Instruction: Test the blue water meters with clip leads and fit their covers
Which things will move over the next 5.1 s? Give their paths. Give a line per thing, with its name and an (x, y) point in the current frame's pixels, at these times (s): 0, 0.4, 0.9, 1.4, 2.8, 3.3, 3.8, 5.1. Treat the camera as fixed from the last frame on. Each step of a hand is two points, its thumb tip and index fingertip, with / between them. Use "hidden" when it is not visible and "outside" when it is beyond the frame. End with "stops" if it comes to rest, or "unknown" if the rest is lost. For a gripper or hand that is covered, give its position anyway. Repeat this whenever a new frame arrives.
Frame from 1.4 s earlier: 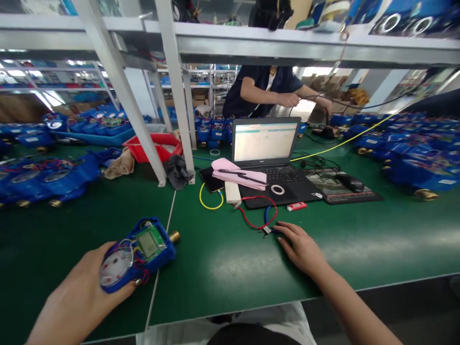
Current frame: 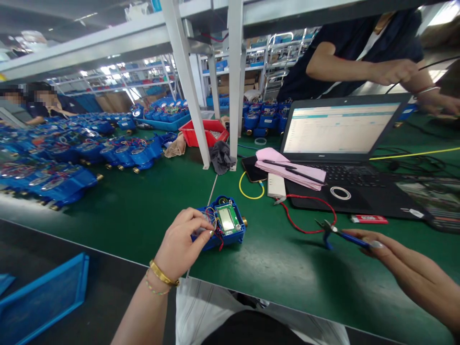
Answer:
blue water meter: (219, 225) (219, 224) (219, 224) (218, 222) (240, 220) stops
blue water meter: (144, 153) (144, 153) (144, 153) (144, 153) (126, 151) (138, 164) (152, 180) (175, 214)
blue-handled cutting pliers: (324, 236) (328, 240) (233, 252) (219, 235) hidden (265, 210) (267, 216) (283, 221)
left hand: (207, 228)/(214, 232) (202, 221)/(202, 224) (197, 218)/(200, 222) (196, 216)/(198, 221) (141, 160)/(132, 154) unknown

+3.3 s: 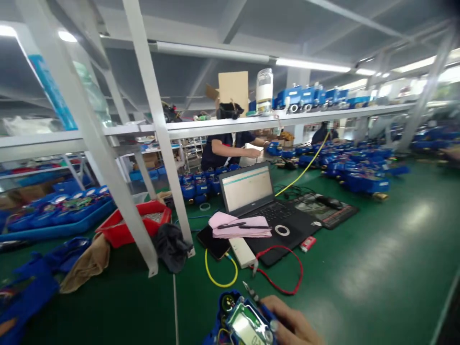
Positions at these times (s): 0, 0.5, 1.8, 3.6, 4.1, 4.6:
blue-handled cutting pliers: (262, 306) (266, 317) (289, 315) hidden hidden outside
right hand: (273, 327)/(258, 328) (277, 339)/(264, 328) (295, 330)/(279, 317) unknown

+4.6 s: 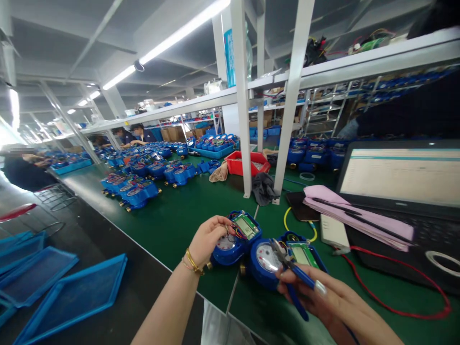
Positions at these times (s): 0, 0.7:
blue-handled cutting pliers: (294, 274) (249, 261)
left hand: (231, 221)/(231, 227) (226, 230)/(224, 235)
right hand: (317, 286)/(285, 275) (245, 247)/(244, 268)

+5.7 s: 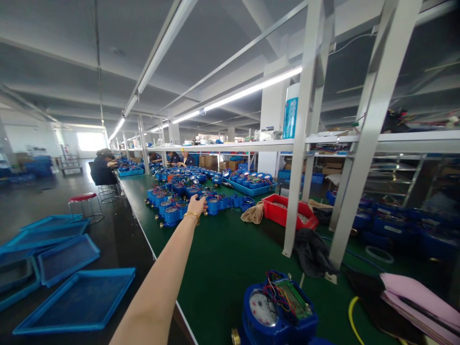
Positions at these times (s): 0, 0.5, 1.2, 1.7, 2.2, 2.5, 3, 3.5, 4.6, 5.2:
blue water meter: (278, 310) (274, 309) (273, 295) stops
blue-handled cutting pliers: hidden hidden outside (341, 306) stops
left hand: (217, 200)/(215, 200) (279, 299)/(275, 268) outside/(317, 313) outside outside outside outside outside outside outside

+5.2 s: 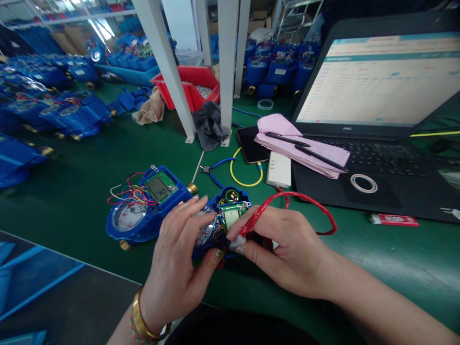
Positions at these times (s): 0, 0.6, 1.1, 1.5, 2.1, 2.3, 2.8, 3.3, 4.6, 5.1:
red test lead with clip: (290, 208) (291, 216) (295, 216) (290, 212) (292, 208) (287, 204) (283, 201) (282, 198) (287, 196) (286, 197)
left hand: (212, 245)/(216, 220) (211, 249)/(218, 226) (211, 251)/(218, 226) (211, 246)/(217, 222) (232, 255)/(217, 221) (233, 253)/(218, 219) (231, 250)/(218, 218) (228, 246)/(217, 219) stops
right hand: (238, 239)/(233, 245) (238, 255)/(231, 254) (238, 256)/(230, 259) (238, 253)/(229, 254) (239, 242)/(231, 239) (238, 243)/(234, 244) (236, 242)/(232, 247) (235, 244)/(232, 248) (238, 237)/(235, 241) (236, 239)/(233, 243)

